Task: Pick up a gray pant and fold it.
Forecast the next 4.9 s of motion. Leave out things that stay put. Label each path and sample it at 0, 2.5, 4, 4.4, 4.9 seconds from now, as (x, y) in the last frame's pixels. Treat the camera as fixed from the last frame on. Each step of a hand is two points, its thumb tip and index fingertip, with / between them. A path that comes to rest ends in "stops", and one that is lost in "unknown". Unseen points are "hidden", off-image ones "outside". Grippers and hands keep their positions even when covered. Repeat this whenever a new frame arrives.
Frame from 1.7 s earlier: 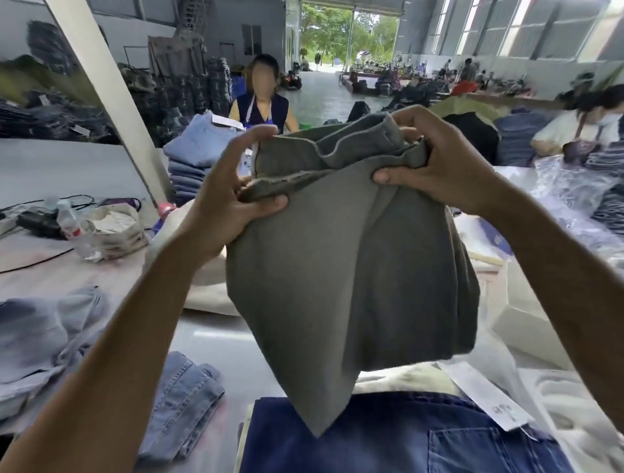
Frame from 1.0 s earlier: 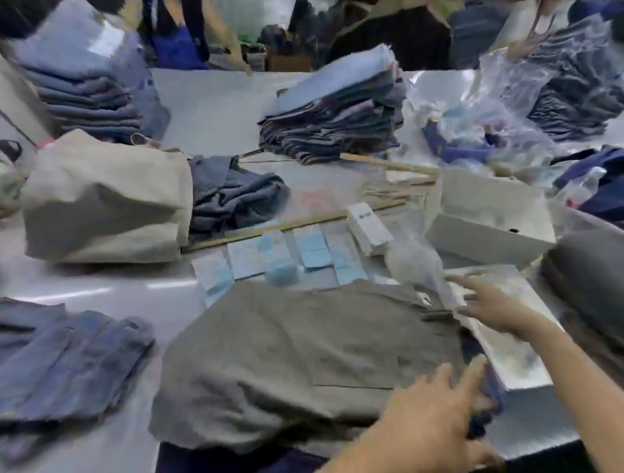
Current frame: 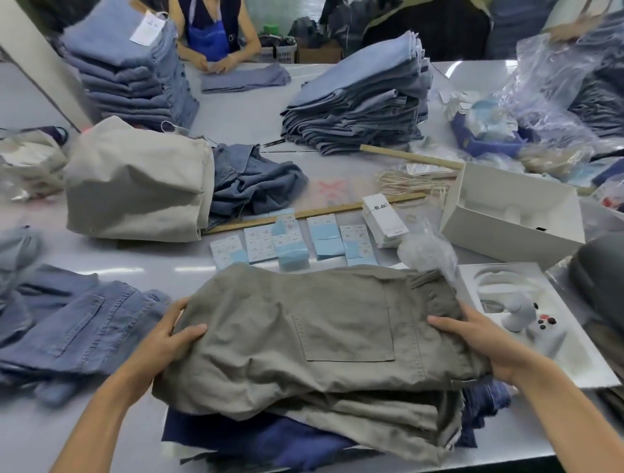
gray pants: (317, 346) hidden (304, 359) (318, 361) (326, 373)

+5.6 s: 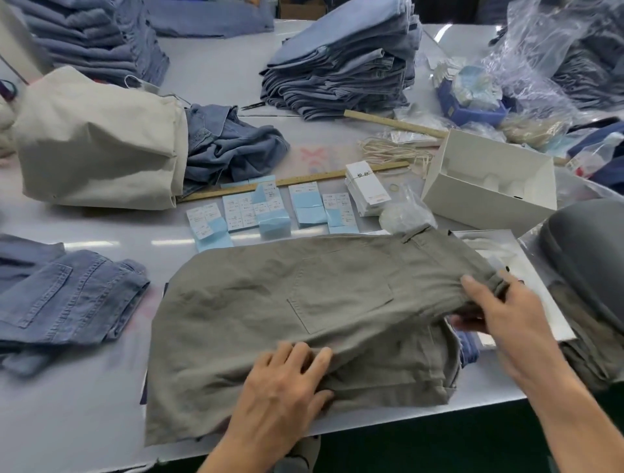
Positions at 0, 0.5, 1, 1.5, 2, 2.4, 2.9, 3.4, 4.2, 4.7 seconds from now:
gray pants: (307, 327) (308, 330) (300, 315) (274, 318) (281, 307) (274, 328) (255, 333) (270, 329) (282, 347) (267, 330)
left hand: (334, 394)/(327, 349) (301, 395)/(288, 407) (342, 362)/(344, 347) (397, 266)/(418, 223) (418, 272)/(412, 270) (378, 320)/(391, 329) (426, 290)/(418, 272) (404, 284)/(395, 299) (354, 290)/(350, 257) (384, 304)/(379, 243)
right hand: (466, 277)/(464, 279) (484, 322)/(483, 320) (463, 291)/(463, 291) (410, 343)/(414, 298) (444, 280)/(436, 267) (454, 283)/(456, 260) (468, 334)/(426, 314) (434, 296)/(439, 307) (408, 339)/(394, 337) (378, 312)/(372, 294)

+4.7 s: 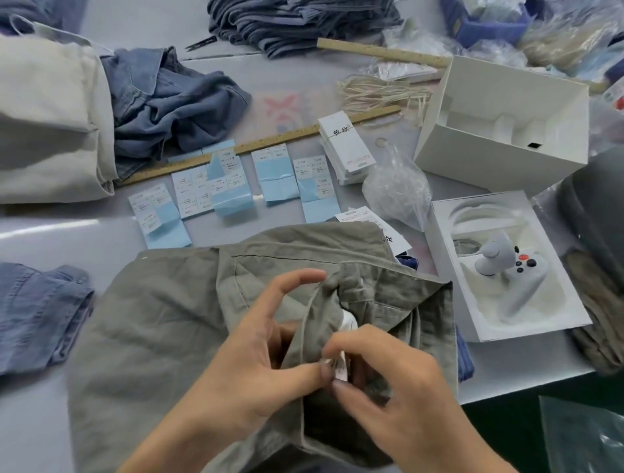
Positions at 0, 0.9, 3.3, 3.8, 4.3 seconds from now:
gray pants: (234, 336) (230, 352) (228, 270) stops
left hand: (337, 365)/(330, 273) (302, 341)/(313, 264) unknown
right hand: (330, 375)/(321, 352) (328, 385)/(332, 339) unknown

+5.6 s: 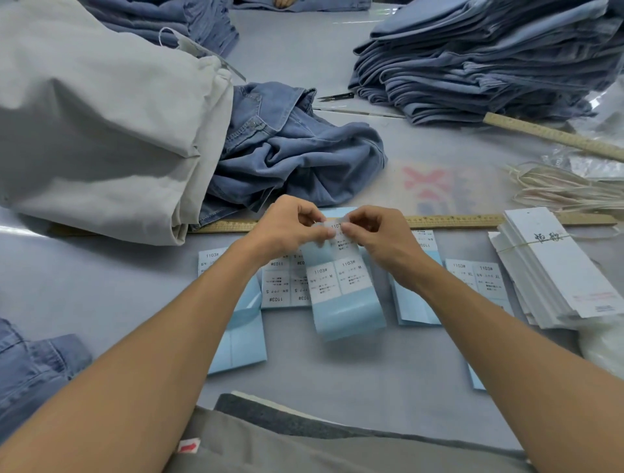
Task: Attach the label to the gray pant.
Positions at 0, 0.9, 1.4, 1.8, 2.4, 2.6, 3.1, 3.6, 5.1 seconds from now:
blue sticker backing sheet: (341, 281) (352, 277) (352, 273) (335, 276) (331, 272) stops
small white size sticker: (340, 239) (341, 236) (356, 230) (430, 193) (541, 302) (571, 318) (609, 323) outside outside
white paper hang tag: hidden hidden hidden hidden hidden hidden outside (573, 241) hidden
left hand: (335, 232)/(328, 232) (331, 230)/(339, 232) (323, 230)/(333, 233) (305, 223)/(313, 218) (551, 328)/(574, 321) (617, 328)/outside outside (592, 293)/(601, 291) unknown
right hand: (342, 225)/(341, 226) (340, 223)/(343, 225) (359, 224)/(354, 229) (455, 188)/(452, 191) (610, 295)/(609, 311) outside outside outside unknown

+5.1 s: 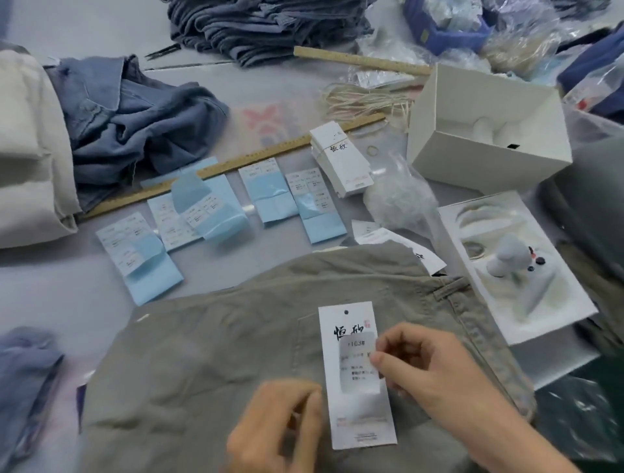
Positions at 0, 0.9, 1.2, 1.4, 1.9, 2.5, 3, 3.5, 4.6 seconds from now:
small white size sticker: (359, 363) (356, 381) (360, 363) (340, 351) (356, 357) hidden hidden hidden hidden
white paper hang tag: (357, 375) (366, 378) (370, 358) (354, 356) (356, 365) (345, 356) stops
thin white tag string: hidden hidden hidden hidden hidden hidden hidden (404, 182) (446, 150)
left hand: (322, 380)/(333, 400) (343, 364)/(333, 371) (355, 378)/(349, 363) (337, 367)/(327, 350) (372, 368)/(345, 302) (421, 171)/(400, 186) (385, 183)/(385, 195) (387, 184)/(391, 156) (444, 149)/(431, 131)
right hand: (366, 360)/(376, 366) (355, 368)/(388, 342) (361, 336)/(366, 318) (342, 377)/(334, 351) (431, 220)/(428, 217) (417, 197)/(414, 190) (404, 190)/(399, 179) (408, 175)/(407, 181) (451, 153)/(440, 150)

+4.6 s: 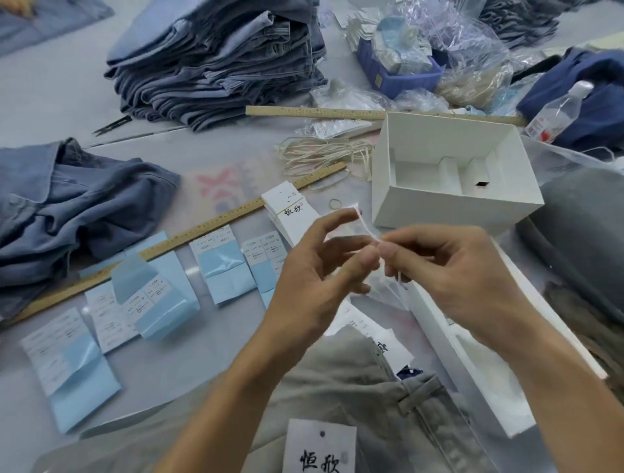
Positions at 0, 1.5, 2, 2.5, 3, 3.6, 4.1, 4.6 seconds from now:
gray pants: (322, 405) (322, 405) (322, 405) (322, 405) (322, 405) (322, 405) (322, 405) outside
white paper hang tag: (320, 451) (320, 451) (320, 451) (327, 457) (317, 470) outside outside outside
thin white tag string: (376, 244) outside outside outside outside outside (404, 429) (423, 441)
left hand: (371, 246)/(361, 216) outside outside (307, 445)/(295, 444) outside/(299, 446) outside/(286, 470) (351, 397)/(364, 393) (415, 391)/(405, 385)
right hand: (381, 250)/(368, 247) outside outside (339, 468)/outside (320, 472)/(319, 471) (323, 456)/(294, 443) (405, 437)/(392, 442) (421, 443)/(422, 443)

